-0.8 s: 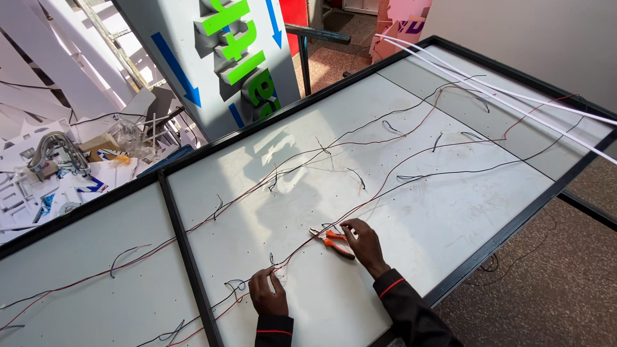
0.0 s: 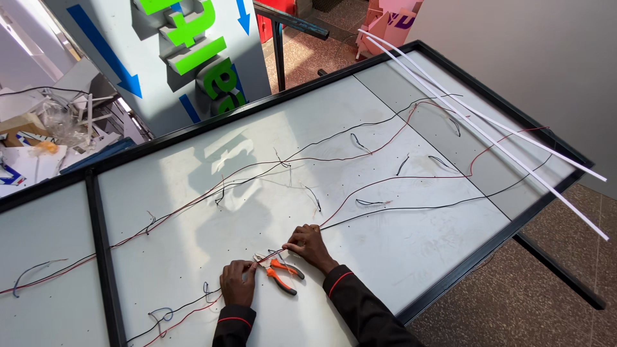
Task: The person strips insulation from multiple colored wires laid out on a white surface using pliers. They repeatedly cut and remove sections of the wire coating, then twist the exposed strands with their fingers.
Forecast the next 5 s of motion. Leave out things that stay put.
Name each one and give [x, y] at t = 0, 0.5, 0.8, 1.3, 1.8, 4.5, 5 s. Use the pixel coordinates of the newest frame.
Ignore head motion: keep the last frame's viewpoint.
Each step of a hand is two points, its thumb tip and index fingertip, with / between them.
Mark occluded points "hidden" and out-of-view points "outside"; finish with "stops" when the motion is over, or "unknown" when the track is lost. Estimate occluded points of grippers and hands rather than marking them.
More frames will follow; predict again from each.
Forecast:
orange-handled pliers: [275, 270] [275, 270] [275, 270] [278, 269] [301, 278] hidden hidden
left hand: [258, 262]/[256, 263] [260, 258]/[257, 262] [260, 258]/[259, 257] [258, 261]/[263, 257] [256, 262]/[262, 259] [279, 255]/[283, 265] [276, 254]/[290, 257]
right hand: [275, 249]/[284, 250] [280, 245]/[288, 244] [288, 245]/[293, 244] [270, 296]/[279, 271] [302, 292]/[310, 296] unknown

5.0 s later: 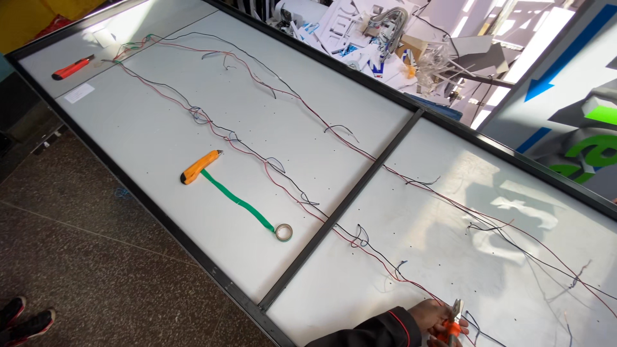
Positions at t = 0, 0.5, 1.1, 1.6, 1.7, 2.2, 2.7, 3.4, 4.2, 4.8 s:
orange-handled pliers: hidden [433, 322] outside [442, 340] [442, 342] [455, 341] outside [450, 343] [464, 337] [467, 329]
red and black wire pair: [443, 304] [450, 307] [447, 297] [445, 294] [448, 294] [452, 302] [455, 301] [456, 305] [459, 308] [454, 305]
left hand: [466, 312]/[471, 330] [466, 308]/[467, 317] [461, 304]/[460, 310] [455, 292]/[456, 299] [451, 290]/[454, 305] [464, 309]/[467, 310] [463, 303]/[466, 312] [469, 305]/[478, 321] [469, 308]/[477, 308] [429, 277]/[459, 293]

